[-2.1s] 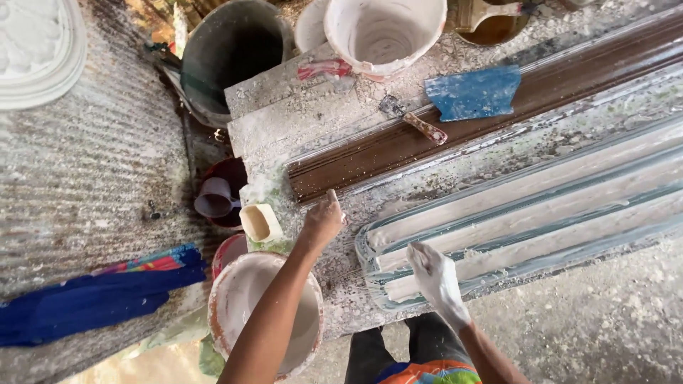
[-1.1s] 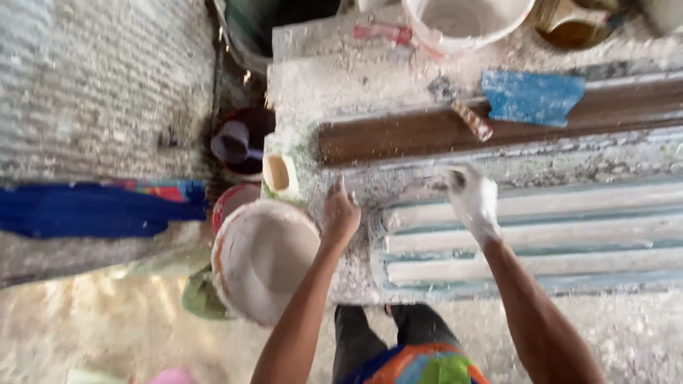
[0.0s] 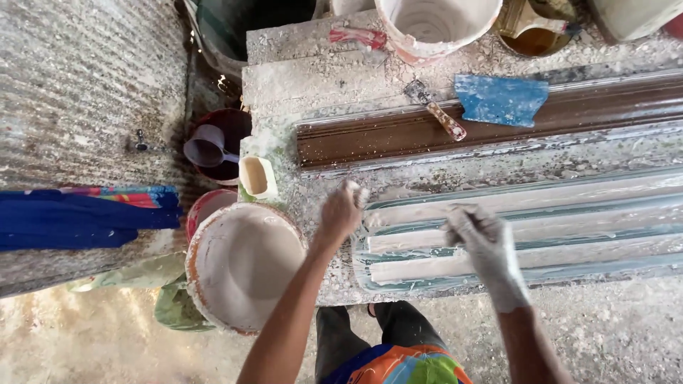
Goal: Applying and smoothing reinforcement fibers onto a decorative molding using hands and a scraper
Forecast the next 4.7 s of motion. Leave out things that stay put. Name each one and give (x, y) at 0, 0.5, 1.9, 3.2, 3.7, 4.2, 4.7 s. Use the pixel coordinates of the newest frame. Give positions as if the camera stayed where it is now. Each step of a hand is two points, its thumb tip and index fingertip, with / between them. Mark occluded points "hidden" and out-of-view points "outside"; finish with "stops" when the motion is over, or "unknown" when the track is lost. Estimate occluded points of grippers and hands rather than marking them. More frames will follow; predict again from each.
left hand: (363, 196)/(352, 186) (367, 269)/(364, 276) (368, 219)/(349, 211) (373, 231)/(374, 229) (370, 292)/(372, 291) (363, 293)/(367, 300) (353, 288)/(355, 289)
right hand: (452, 214)/(446, 219) (383, 266)/(385, 268) (391, 223)/(402, 220) (388, 223)/(394, 200) (379, 279)/(372, 278) (373, 282)/(367, 274) (361, 282)/(357, 268)

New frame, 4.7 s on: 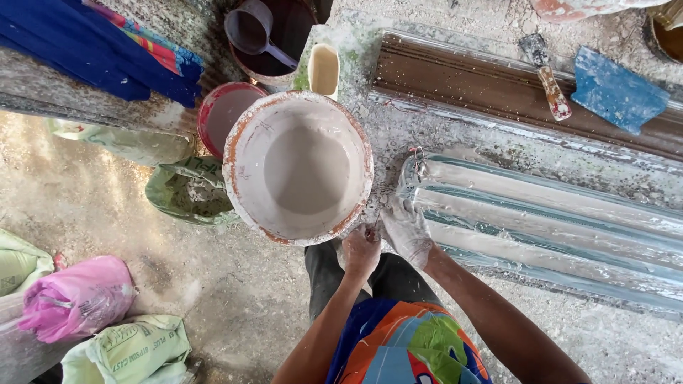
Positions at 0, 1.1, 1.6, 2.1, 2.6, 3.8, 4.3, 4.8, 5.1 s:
left hand: (374, 233)/(373, 235) (404, 227)/(379, 217) (405, 229)/(381, 216) (403, 228)/(386, 216) (406, 178)/(398, 175) (393, 219)/(389, 211) (372, 198)/(368, 206) (390, 194)/(392, 191) (420, 200)/(395, 190)
right hand: (383, 229)/(385, 215) (421, 237)/(431, 238) (535, 261)/(538, 261) (406, 259)/(415, 235) (478, 265)/(481, 254) (406, 218)/(402, 215) (380, 208)/(381, 204) (433, 204)/(441, 207) (434, 207)/(445, 217)

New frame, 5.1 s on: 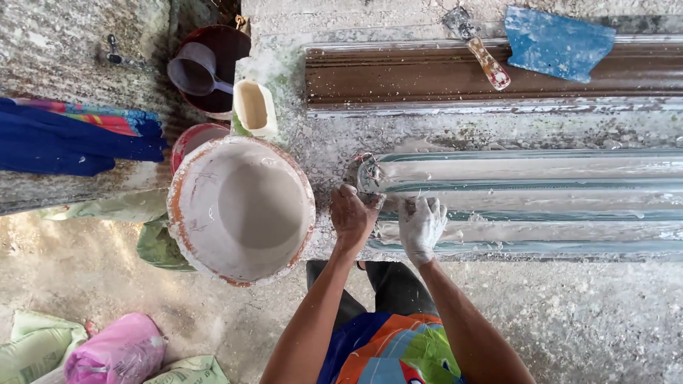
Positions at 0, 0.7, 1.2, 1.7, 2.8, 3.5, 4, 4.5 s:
blue plastic scraper: (557, 44) (557, 44) (557, 44) (557, 44) (635, 7) (399, 191) (416, 198) (392, 194)
left hand: (382, 202)/(355, 198) (376, 196)/(356, 189) (365, 203)/(353, 193) (379, 229)/(372, 212) (531, 228)/(500, 213) (442, 227)/(413, 198) (451, 230)/(433, 194) (430, 212)/(401, 186)
right hand: (401, 203)/(415, 210) (386, 230)/(389, 204) (457, 227)/(463, 211) (476, 216)/(475, 216) outside/(679, 42) (437, 150)/(425, 152) (446, 168)/(427, 174) (428, 171)/(397, 174)

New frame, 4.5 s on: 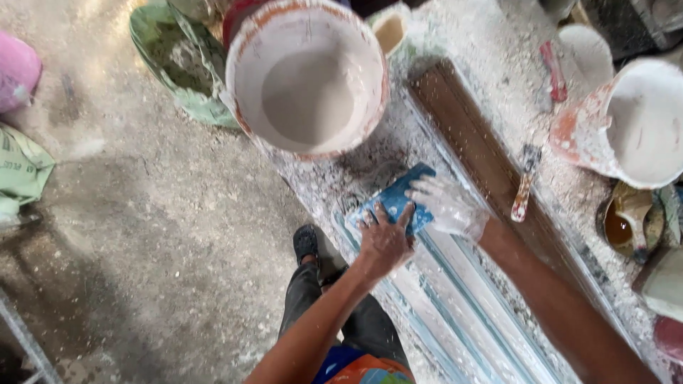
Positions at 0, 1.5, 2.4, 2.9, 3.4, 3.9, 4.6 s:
blue plastic scraper: (397, 203) outside outside outside outside outside outside
left hand: (414, 240)/(412, 204) outside outside outside outside outside outside
right hand: (428, 217)/(408, 197) outside outside outside outside outside outside

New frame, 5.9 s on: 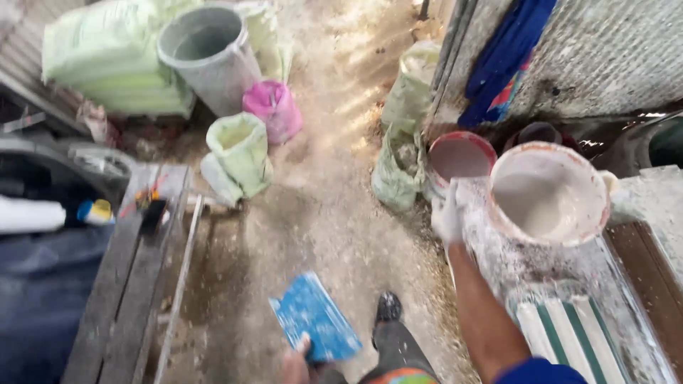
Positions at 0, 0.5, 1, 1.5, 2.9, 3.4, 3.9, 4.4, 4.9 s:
blue plastic scraper: (315, 318) (462, 304) (541, 326) (540, 345) outside hidden hidden hidden hidden
left hand: (306, 336)/(311, 335) (430, 322)/(451, 305) (532, 347)/(557, 334) (542, 375)/(554, 345) outside unknown
right hand: (436, 200)/(458, 182) (492, 344)/(536, 323) (552, 369)/(551, 335) (545, 377)/(537, 335) outside unknown

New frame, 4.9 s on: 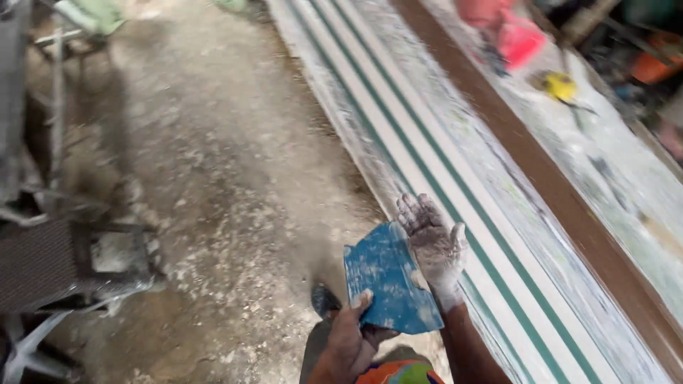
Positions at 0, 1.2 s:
blue plastic scraper: (390, 279) outside
left hand: (369, 296)/(380, 291) outside
right hand: (460, 227)/(421, 199) outside

